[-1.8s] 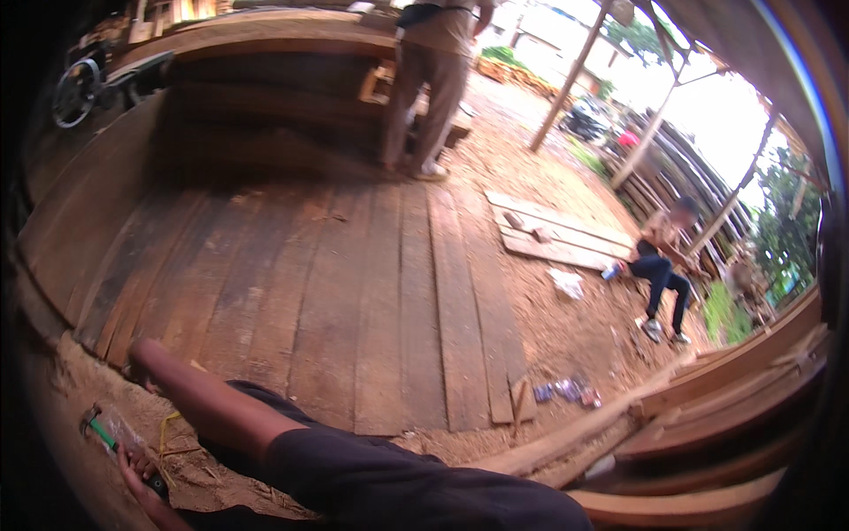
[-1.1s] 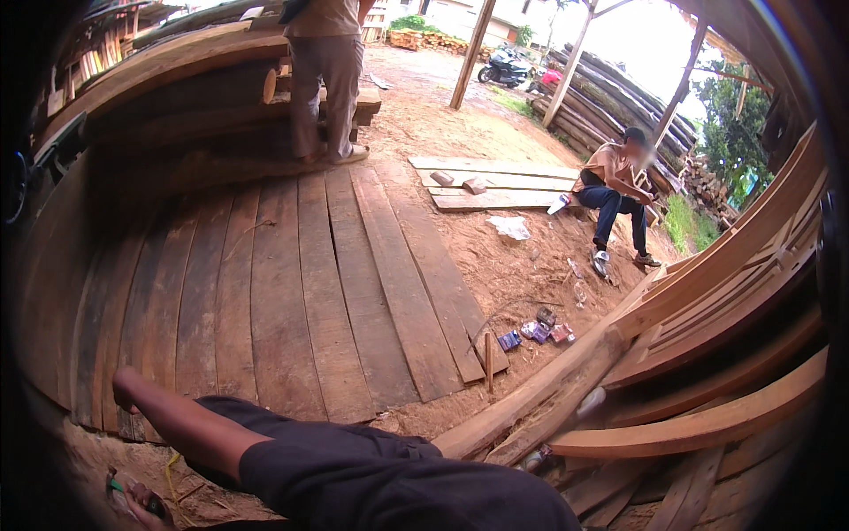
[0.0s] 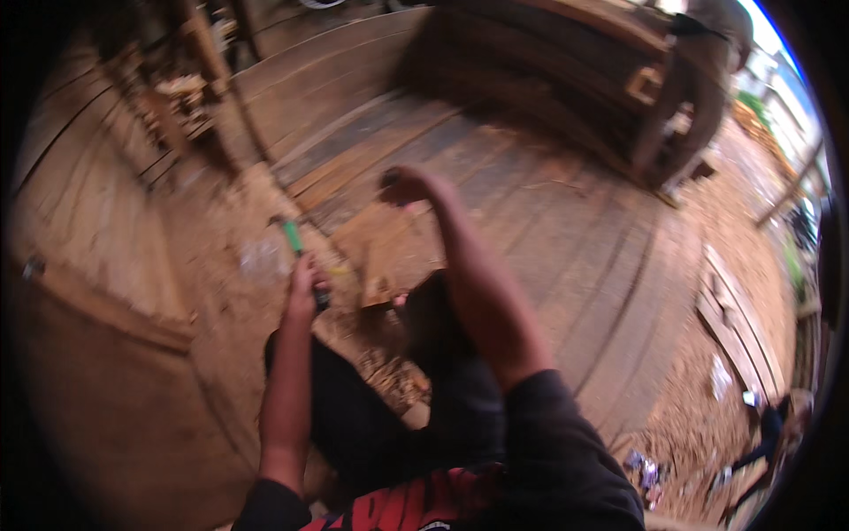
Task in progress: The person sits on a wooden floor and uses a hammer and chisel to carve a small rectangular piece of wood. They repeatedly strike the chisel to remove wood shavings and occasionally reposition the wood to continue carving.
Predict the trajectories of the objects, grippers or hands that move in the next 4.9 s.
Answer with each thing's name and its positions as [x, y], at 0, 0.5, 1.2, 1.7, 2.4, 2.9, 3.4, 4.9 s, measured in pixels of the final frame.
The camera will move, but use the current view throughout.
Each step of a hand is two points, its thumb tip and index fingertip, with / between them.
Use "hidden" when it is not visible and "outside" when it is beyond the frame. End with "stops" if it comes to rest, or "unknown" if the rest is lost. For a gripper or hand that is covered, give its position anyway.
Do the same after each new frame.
green-handled claw hammer: [297, 248] [297, 192] [345, 171] [342, 195] [336, 189] [349, 213] [343, 206] [346, 232]
blue-handled chisel: [390, 179] [438, 182] [387, 224] [380, 239] [385, 243] [383, 244] stops
left hand: [320, 251]/[317, 259] [302, 205]/[310, 220] [345, 185]/[344, 177] [340, 207]/[340, 201] [330, 201]/[329, 196] [338, 223]/[340, 214] [334, 222]/[338, 214] [334, 237]/[333, 238]
right hand: [388, 196]/[392, 196] [404, 162]/[403, 162] [383, 212]/[384, 214] [370, 234]/[377, 235] [378, 233]/[382, 238] [374, 241]/[379, 243] [373, 239]/[379, 242] [371, 252]/[375, 250]

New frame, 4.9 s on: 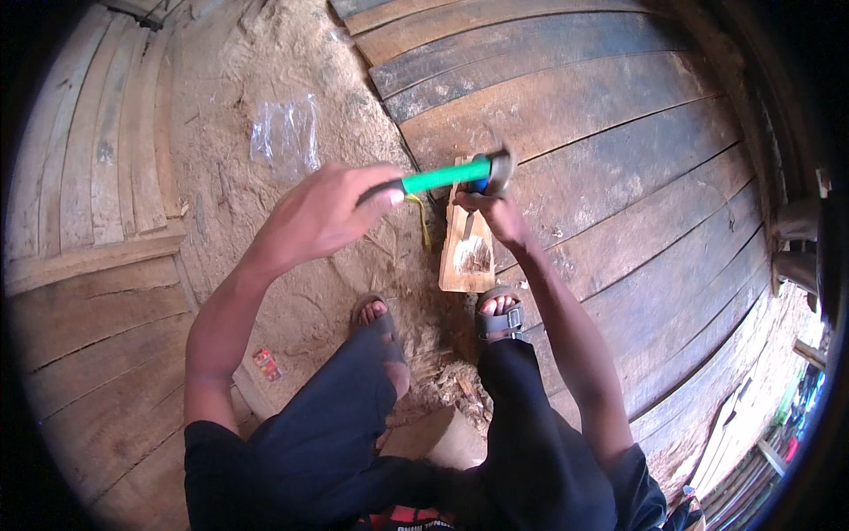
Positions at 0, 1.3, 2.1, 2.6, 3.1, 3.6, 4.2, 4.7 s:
green-handled claw hammer: [424, 181] [386, 144] [381, 135] [385, 135] [401, 163] [373, 120] [373, 130] [393, 177]
left hand: [393, 196]/[391, 181] [356, 177]/[349, 155] [357, 177]/[351, 152] [355, 172]/[350, 149] [363, 179]/[360, 153] [356, 169]/[351, 149] [348, 172]/[347, 147] [361, 196]/[359, 171]
right hand: [458, 197]/[464, 193] [430, 199]/[455, 203] [435, 193]/[458, 206] stops

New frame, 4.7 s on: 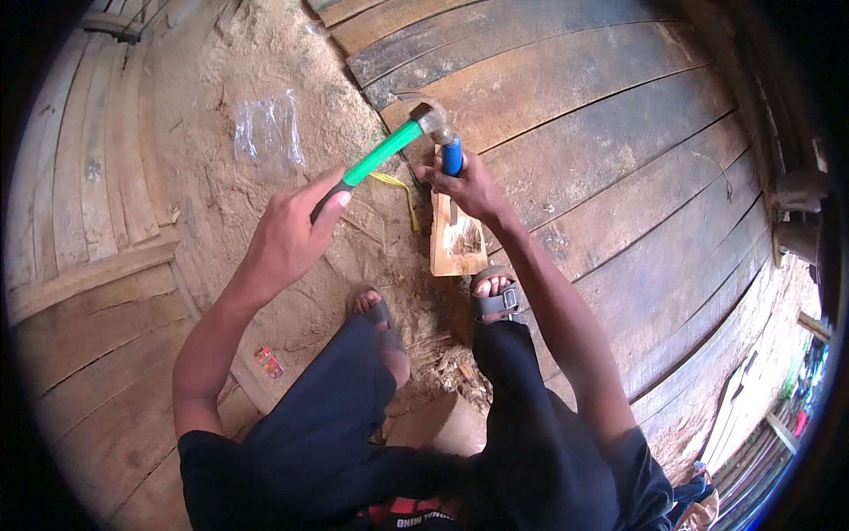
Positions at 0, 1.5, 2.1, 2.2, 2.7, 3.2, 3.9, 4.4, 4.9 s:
green-handled claw hammer: [369, 163] [377, 125] [373, 126] [366, 118] [338, 97] [361, 99] [327, 70] [375, 129] [374, 113]
left hand: [337, 185]/[335, 160] [343, 153]/[341, 131] [341, 157]/[338, 126] [333, 143]/[331, 112] [325, 140]/[328, 121] [334, 138]/[330, 110] [324, 138]/[328, 102] [335, 158]/[341, 119] [342, 154]/[346, 120]

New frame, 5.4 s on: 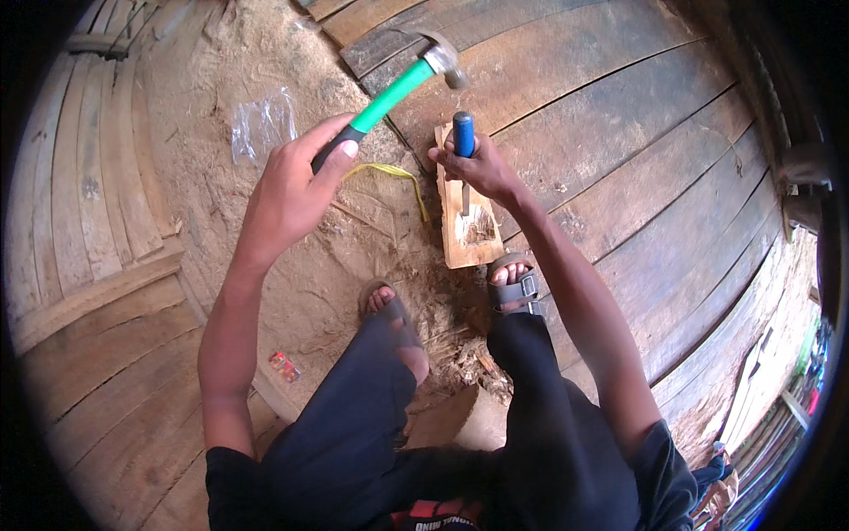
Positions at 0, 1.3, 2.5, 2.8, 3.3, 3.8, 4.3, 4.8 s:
green-handled claw hammer: [377, 110] [414, 129] [365, 211] [361, 208] [356, 211] [346, 214] [355, 209] [352, 210]
blue-handled chisel: [464, 155] [468, 158] [529, 254] [538, 219] [488, 200] [433, 180] [449, 176] [449, 181]
left hand: [353, 150]/[348, 129] [394, 153]/[381, 130] [365, 229]/[360, 219] [360, 226]/[357, 220] [355, 230]/[358, 231] [345, 224]/[348, 217] [348, 218]/[344, 202] [348, 221]/[344, 204]
right hand: [429, 154]/[452, 162] [433, 154]/[455, 167] [520, 257]/[534, 244] [531, 207]/[549, 203] [458, 185]/[485, 197] [420, 188]/[437, 184] [433, 179]/[444, 178] [433, 184]/[443, 183]

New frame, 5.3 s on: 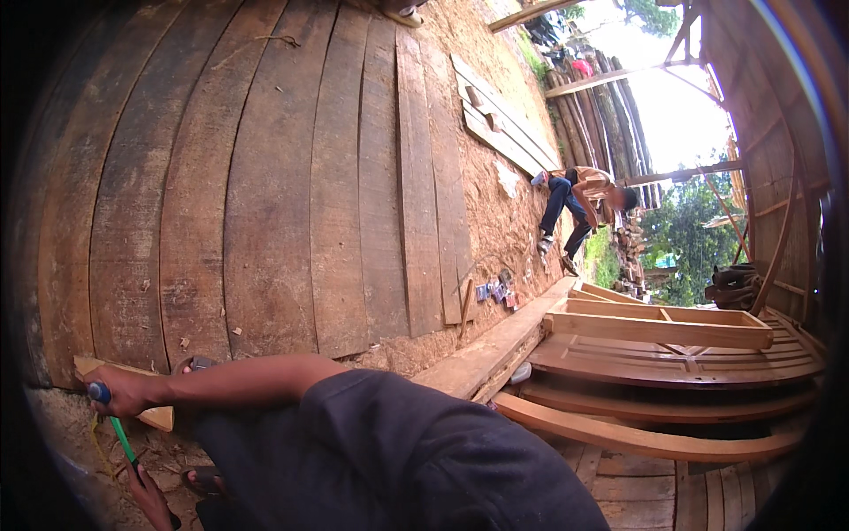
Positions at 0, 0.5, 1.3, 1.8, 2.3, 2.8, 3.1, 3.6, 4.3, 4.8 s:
green-handled claw hammer: [130, 453] [131, 452] [129, 454] [132, 458] [108, 457] hidden hidden [82, 473] hidden hidden
blue-handled chisel: [102, 394] [103, 393] [101, 388] [103, 390] [117, 348] [100, 409] [94, 414] [92, 397] stops
left hand: [135, 464]/[124, 455] [138, 465]/[127, 456] [137, 464]/[125, 456] [140, 467]/[128, 459] [123, 478]/[118, 472] unknown
right hand: [100, 410]/[102, 399] [100, 410]/[103, 399] [99, 404]/[104, 394] [99, 403]/[105, 394] [98, 366]/[111, 364] [95, 424]/[94, 411] [90, 436]/[88, 418] [88, 423]/[89, 402] [88, 429]/[89, 410] [86, 423]/[94, 404]

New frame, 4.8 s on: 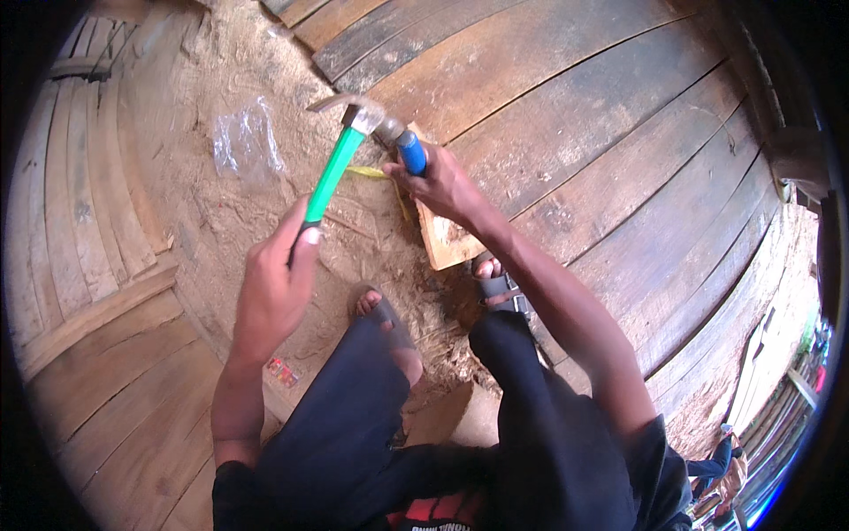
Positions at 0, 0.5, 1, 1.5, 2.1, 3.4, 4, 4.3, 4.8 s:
green-handled claw hammer: [325, 190] [275, 170] [296, 167] [305, 160] [321, 182] [365, 236] [363, 239] [337, 238] [295, 221]
blue-handled chisel: [419, 167] [417, 165] [418, 164] [421, 165] [421, 169] [468, 192] [464, 189] [431, 205] [402, 262]
left hand: [306, 227]/[301, 186] [283, 214]/[284, 179] [288, 207]/[287, 170] [292, 196]/[293, 165] [316, 217]/[313, 188] [375, 247]/[374, 252] [369, 249]/[368, 259] [342, 259]/[336, 267] [293, 247]/[304, 259]
right hand: [387, 167]/[412, 171] [386, 167]/[410, 171] [387, 165]/[408, 170] [390, 165]/[411, 170] [395, 171]/[411, 171] [446, 185]/[457, 193] [449, 180]/[454, 186] [394, 202]/[415, 201] [368, 264]/[390, 254]

